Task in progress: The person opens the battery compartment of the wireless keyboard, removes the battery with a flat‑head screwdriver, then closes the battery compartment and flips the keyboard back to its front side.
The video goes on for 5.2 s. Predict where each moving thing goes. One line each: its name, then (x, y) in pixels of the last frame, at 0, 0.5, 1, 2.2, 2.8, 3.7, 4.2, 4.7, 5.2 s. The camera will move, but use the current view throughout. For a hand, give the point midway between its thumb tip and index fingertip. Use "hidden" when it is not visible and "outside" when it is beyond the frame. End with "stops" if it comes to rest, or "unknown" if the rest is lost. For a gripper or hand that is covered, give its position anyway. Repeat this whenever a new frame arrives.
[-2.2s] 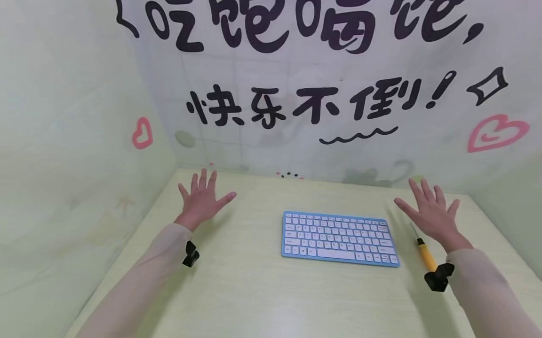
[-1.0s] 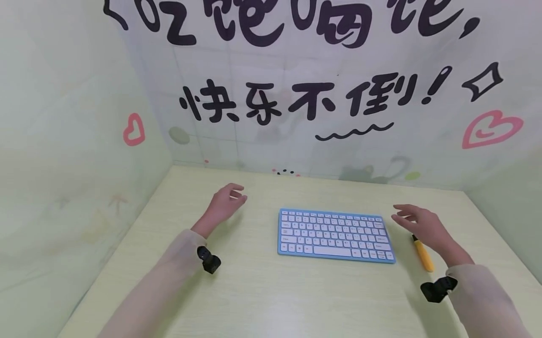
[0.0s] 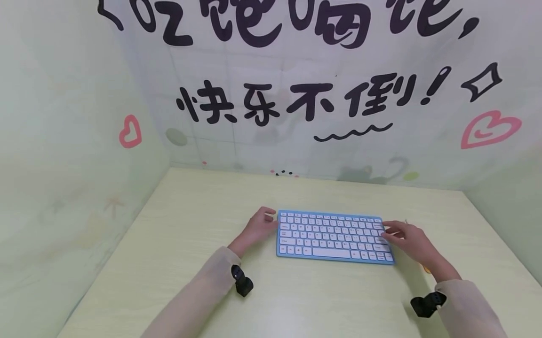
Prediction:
blue wireless keyboard: (334, 237) (334, 236) (334, 237) (336, 234) (335, 230) (335, 220) (334, 217) (332, 214) (326, 210)
left hand: (278, 218) (284, 218) (284, 219) (284, 217) (281, 210) (284, 197) (285, 190) (282, 183) (280, 174)
right hand: (384, 232) (382, 232) (383, 232) (387, 229) (387, 226) (384, 216) (384, 212) (380, 215) (371, 215)

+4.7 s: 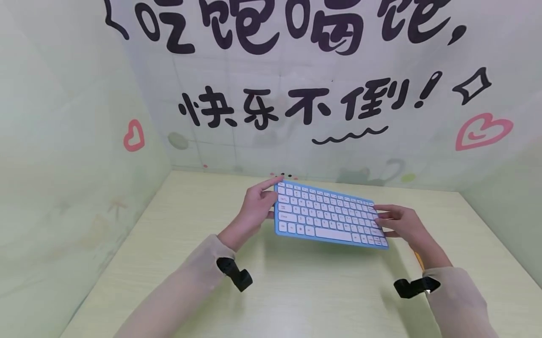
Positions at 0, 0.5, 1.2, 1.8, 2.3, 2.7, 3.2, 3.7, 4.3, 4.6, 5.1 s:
blue wireless keyboard: (330, 214) (324, 211) (315, 200) (314, 196) (316, 195) (317, 195) (316, 190) (319, 185) (326, 181) (332, 182) (345, 176)
left hand: (281, 184) (279, 175) (271, 167) (272, 164) (275, 163) (280, 164) (291, 163) (298, 160) (308, 149) (313, 145) (322, 163)
right hand: (377, 215) (368, 216) (355, 219) (324, 229) (322, 226) (325, 223) (335, 215) (343, 212) (348, 208) (353, 205) (362, 200)

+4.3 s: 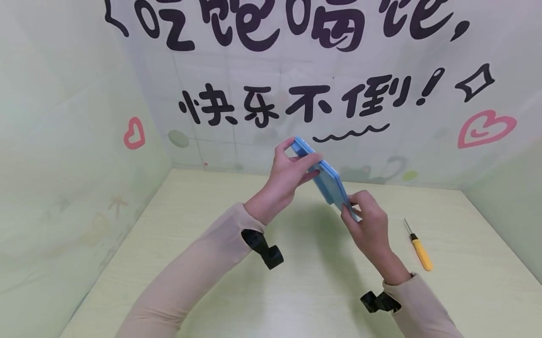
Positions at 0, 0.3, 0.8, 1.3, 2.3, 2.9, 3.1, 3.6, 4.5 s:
blue wireless keyboard: (327, 178) (333, 180) (346, 174) (354, 168) (356, 164) (361, 163) (362, 164) (369, 174) (362, 179)
left hand: (308, 146) (314, 142) (323, 160) (322, 173) (311, 197) (306, 206) (307, 204) (305, 203) (293, 194)
right hand: (349, 205) (354, 203) (363, 197) (367, 191) (368, 183) (374, 180) (376, 180) (384, 188) (396, 198)

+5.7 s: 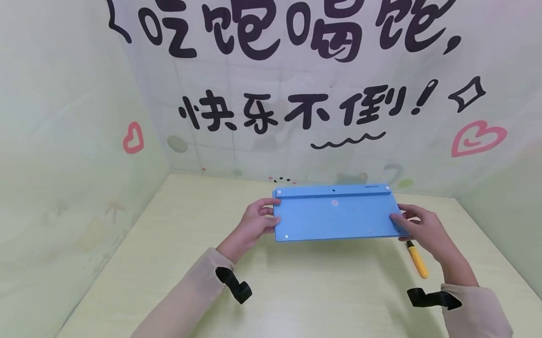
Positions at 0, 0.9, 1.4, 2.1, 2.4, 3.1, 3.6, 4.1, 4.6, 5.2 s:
blue wireless keyboard: (339, 213) (339, 230) (337, 237) (337, 241) stops
small blue battery cover: (371, 189) (369, 212) (367, 220) (366, 224) stops
left hand: (282, 211) (289, 223) (289, 228) (289, 233) (287, 233) (301, 220) (329, 217) (350, 217) (361, 225) (365, 228)
right hand: (399, 211) (392, 238) (391, 245) (388, 249) stops

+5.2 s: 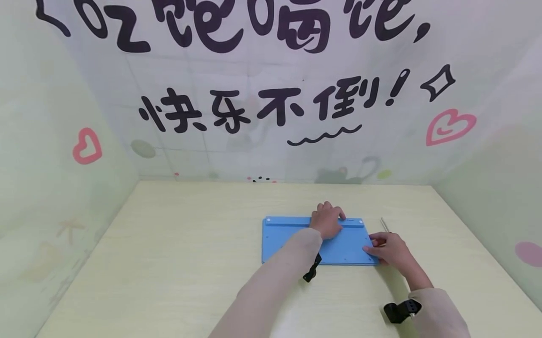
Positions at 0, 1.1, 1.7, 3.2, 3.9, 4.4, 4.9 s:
small blue battery cover: (349, 222) (350, 222) (350, 222) (351, 221) (351, 221) (343, 217) (332, 213)
left hand: (346, 223) (347, 223) (350, 223) (350, 222) (348, 221) (339, 215) (328, 211)

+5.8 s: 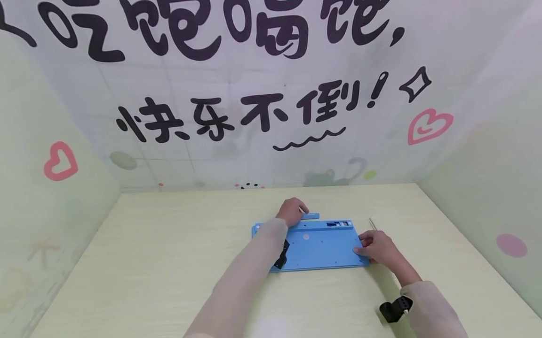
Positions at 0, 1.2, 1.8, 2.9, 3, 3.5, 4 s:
left hand: (306, 214) (307, 214) (311, 218) (309, 226) stops
right hand: (360, 247) (360, 247) (360, 247) (360, 247) (360, 247) (360, 247) (370, 234)

